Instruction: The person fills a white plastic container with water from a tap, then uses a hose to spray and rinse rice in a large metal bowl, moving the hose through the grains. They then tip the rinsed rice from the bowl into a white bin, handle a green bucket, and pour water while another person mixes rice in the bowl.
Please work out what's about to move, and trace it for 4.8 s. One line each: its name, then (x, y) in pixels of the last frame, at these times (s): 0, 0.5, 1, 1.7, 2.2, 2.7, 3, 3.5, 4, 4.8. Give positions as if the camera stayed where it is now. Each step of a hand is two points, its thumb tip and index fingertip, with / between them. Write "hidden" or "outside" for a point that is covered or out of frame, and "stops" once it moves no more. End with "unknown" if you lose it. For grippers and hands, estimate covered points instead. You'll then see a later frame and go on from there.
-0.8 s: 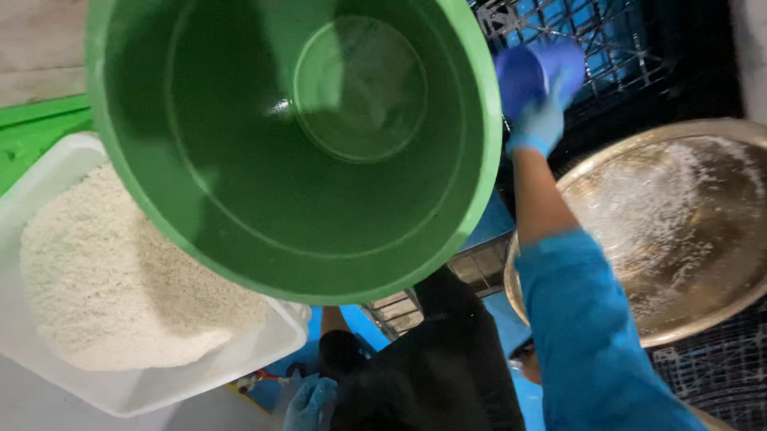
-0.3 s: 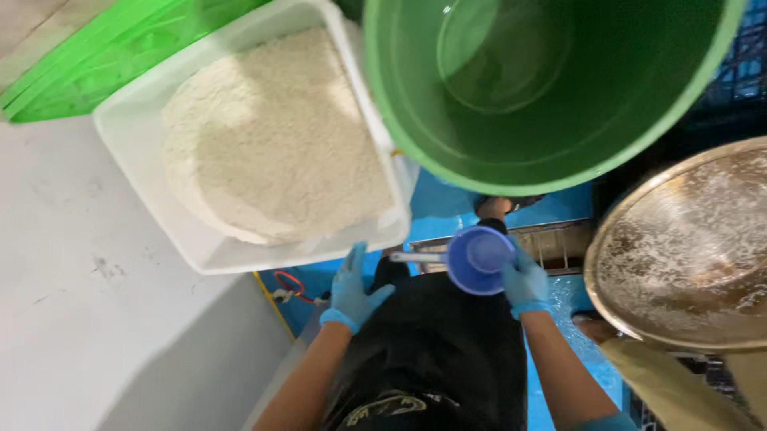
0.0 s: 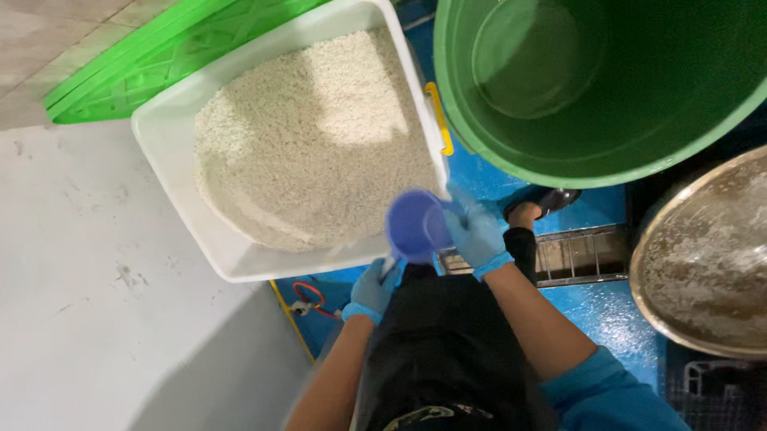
blue plastic scoop: (418, 225) (345, 142) stops
large green bucket: (593, 66) (593, 66) (593, 66) (654, 50) (740, 16) (655, 52) (658, 51) (694, 33) outside outside
left hand: (400, 266)/(385, 256) (353, 190)/(365, 206) (414, 157)/(389, 148) (476, 78)/(485, 81) (677, 87)/(676, 81) (463, 124)/(460, 134) (461, 120)/(464, 125) (463, 119)/(467, 123) (632, 140)/(615, 138) (626, 73)/(609, 68)
right hand: (446, 220)/(451, 189) (470, 256)/(469, 246) (643, 182)/(643, 168) (735, 160)/outside outside outside outside outside (742, 98)/(763, 70) (661, 101)/(760, 42)

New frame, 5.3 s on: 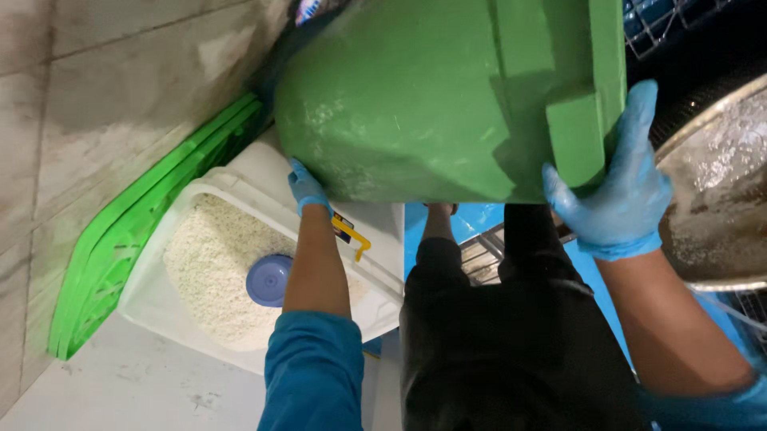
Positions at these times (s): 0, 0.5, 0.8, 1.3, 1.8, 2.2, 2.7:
large green bucket: (455, 96) (478, 66) outside outside outside (505, 16) outside
left hand: (290, 153)/(304, 157) (284, 144)/(300, 145) (299, 125)/(307, 131) (280, 123)/(279, 128) (253, 262)/(249, 235) (255, 304)/(256, 269) (454, 122)/(476, 101)
right hand: (550, 170)/(652, 106) (634, 124)/outside outside outside outside outside (737, 257)/outside

